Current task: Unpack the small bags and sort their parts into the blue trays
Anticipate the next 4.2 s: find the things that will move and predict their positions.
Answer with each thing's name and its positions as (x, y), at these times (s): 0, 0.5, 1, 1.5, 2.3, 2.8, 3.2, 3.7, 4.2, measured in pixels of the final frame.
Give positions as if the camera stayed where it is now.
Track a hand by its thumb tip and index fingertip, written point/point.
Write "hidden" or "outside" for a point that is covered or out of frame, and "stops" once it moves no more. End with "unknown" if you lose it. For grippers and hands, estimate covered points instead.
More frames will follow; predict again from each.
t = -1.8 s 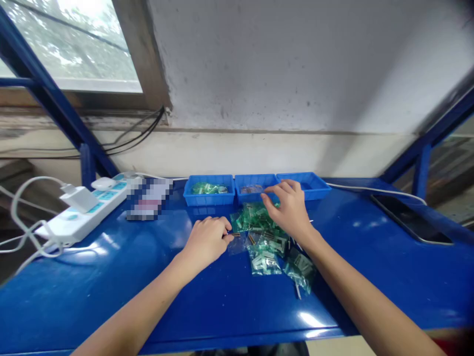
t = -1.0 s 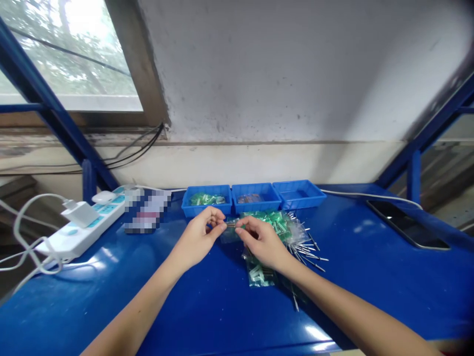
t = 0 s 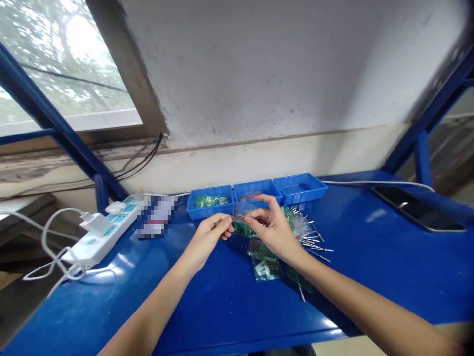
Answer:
small clear bag of parts: (243, 211) (231, 224) (239, 227) (278, 171) hidden hidden hidden hidden hidden
small green bag of parts: (266, 267) (266, 267) (266, 267) (266, 267) (245, 252) (246, 220) (237, 218) (234, 221) (207, 188)
left hand: (231, 217)/(232, 223) (227, 218)/(225, 227) (231, 228)/(235, 228) (259, 256)/(252, 246) (245, 254)/(239, 247) (241, 243)/(245, 237) (233, 223)/(232, 225) (228, 217)/(235, 226) (207, 194)/(207, 195)
right hand: (247, 217)/(253, 201) (245, 226)/(239, 222) (241, 231)/(242, 232) (286, 185)/(283, 180) (247, 235)/(241, 230) (248, 220)/(247, 220) (247, 232)/(241, 227) (248, 227)/(236, 222) (262, 211)/(254, 210)

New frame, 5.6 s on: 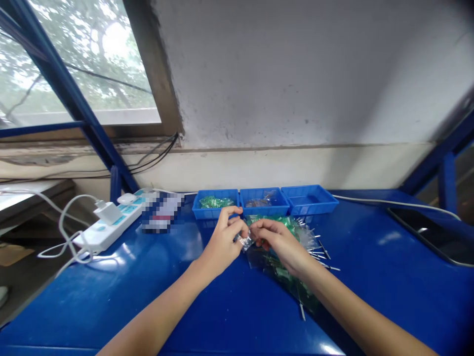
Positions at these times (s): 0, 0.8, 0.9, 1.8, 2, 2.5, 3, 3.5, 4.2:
small clear bag of parts: (246, 241) (253, 224) (254, 219) (244, 235) (246, 231) (249, 220) (243, 210) (248, 215) (248, 218)
left hand: (238, 234)/(244, 239) (247, 229)/(252, 231) (252, 234)/(257, 234) (239, 246)/(242, 243) (242, 234)/(242, 237) (240, 217)/(242, 236) (242, 218)/(239, 222) (249, 225)/(247, 227) (247, 223)/(244, 227)
right hand: (253, 230)/(252, 235) (257, 220)/(255, 235) (256, 219)/(261, 233) (250, 232)/(246, 230) (249, 232)/(246, 238) (259, 222)/(257, 219) (251, 223)/(248, 227) (253, 222)/(255, 230) (255, 222)/(253, 221)

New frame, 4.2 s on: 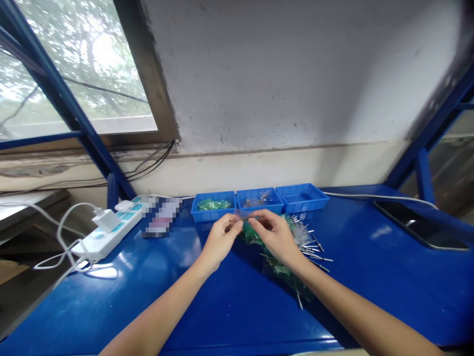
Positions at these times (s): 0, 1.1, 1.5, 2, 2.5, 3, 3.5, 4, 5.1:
small clear bag of parts: (244, 217) (320, 167) hidden hidden hidden hidden hidden hidden hidden
small green bag of parts: (273, 265) (273, 265) (273, 265) (282, 270) (265, 255) (250, 228) (244, 218) (250, 223) hidden
left hand: (244, 221)/(241, 226) (252, 242)/(253, 233) (238, 236)/(233, 225) (295, 295)/(300, 279) (262, 264)/(270, 247) (238, 230)/(242, 232) (239, 219)/(247, 227) (239, 229)/(248, 226) (252, 238)/(253, 234)
right hand: (251, 220)/(249, 220) (314, 174)/(315, 173) (268, 213)/(266, 216) (277, 204)/(279, 202) (266, 212)/(265, 212) (254, 217)/(253, 230) (255, 221)/(251, 220) (254, 215)/(252, 229) (286, 202)/(285, 190)

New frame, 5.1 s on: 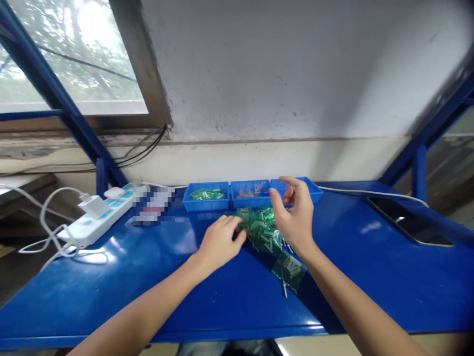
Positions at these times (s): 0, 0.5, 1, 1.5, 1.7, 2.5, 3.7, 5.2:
small green bag of parts: (290, 270) (295, 273) (243, 221) (235, 207) (234, 208) (232, 216) hidden hidden
left hand: (242, 229)/(243, 225) (305, 309)/(293, 272) (237, 225)/(238, 229) (235, 223)/(232, 211) (233, 219)/(223, 205) (224, 217)/(233, 214) (229, 221)/(231, 219) (230, 209)/(238, 220)
right hand: (277, 194)/(277, 181) (260, 200)/(258, 199) (249, 207)/(246, 210) (243, 210)/(245, 198) (241, 213)/(240, 211) (243, 209)/(239, 224) (273, 204)/(274, 202) (246, 220)/(244, 222)

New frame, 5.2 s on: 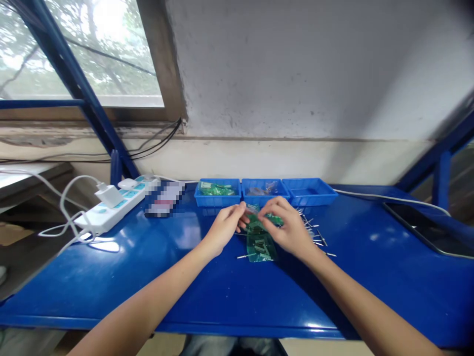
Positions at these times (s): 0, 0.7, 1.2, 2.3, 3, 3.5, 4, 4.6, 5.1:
small clear bag of parts: (252, 211) (303, 175) hidden hidden hidden hidden hidden hidden hidden
small clear bag of parts: hidden hidden (294, 228) (259, 209) hidden hidden hidden hidden hidden
small clear bag of parts: hidden hidden hidden hidden hidden (287, 228) (256, 218) (316, 165) hidden
left hand: (246, 205)/(252, 217) (259, 229)/(263, 228) (266, 238)/(268, 237) (249, 215)/(252, 211) (287, 237)/(298, 238) (270, 231)/(270, 232) (254, 214)/(256, 217) (272, 237)/(276, 235) (279, 227)/(281, 230)
right hand: (263, 217)/(259, 218) (313, 182)/(307, 175) (291, 236)/(285, 228) (271, 202)/(273, 206) (289, 198)/(286, 197) (289, 230)/(279, 217) (263, 223)/(259, 225) (333, 164)/(335, 166) (277, 198)/(272, 197)

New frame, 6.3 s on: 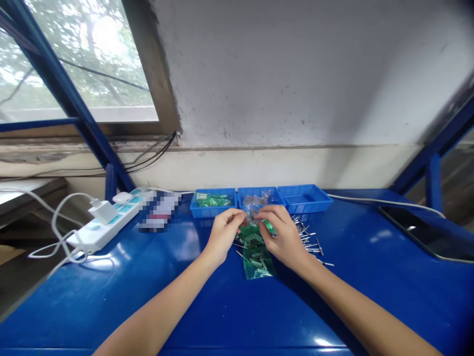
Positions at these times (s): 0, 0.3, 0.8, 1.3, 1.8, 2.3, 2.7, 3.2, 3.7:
small clear bag of parts: (252, 207) (256, 214) (316, 178) hidden hidden hidden hidden hidden hidden
small clear bag of parts: hidden hidden hidden hidden (255, 220) (251, 211) (301, 181) hidden hidden
left hand: (245, 214)/(247, 217) (249, 223)/(255, 224) (278, 252)/(278, 242) (267, 229)/(269, 234) (250, 222)/(255, 222) (244, 214)/(246, 215) (268, 237)/(269, 230) (298, 241)/(294, 228) (264, 216)/(277, 216)
right hand: (263, 223)/(254, 220) (262, 211)/(261, 228) (308, 185)/(305, 176) (272, 204)/(270, 203) (261, 213)/(258, 216) (262, 212)/(255, 219) (312, 179)/(310, 182) (282, 198)/(279, 199) (276, 202)/(268, 211)

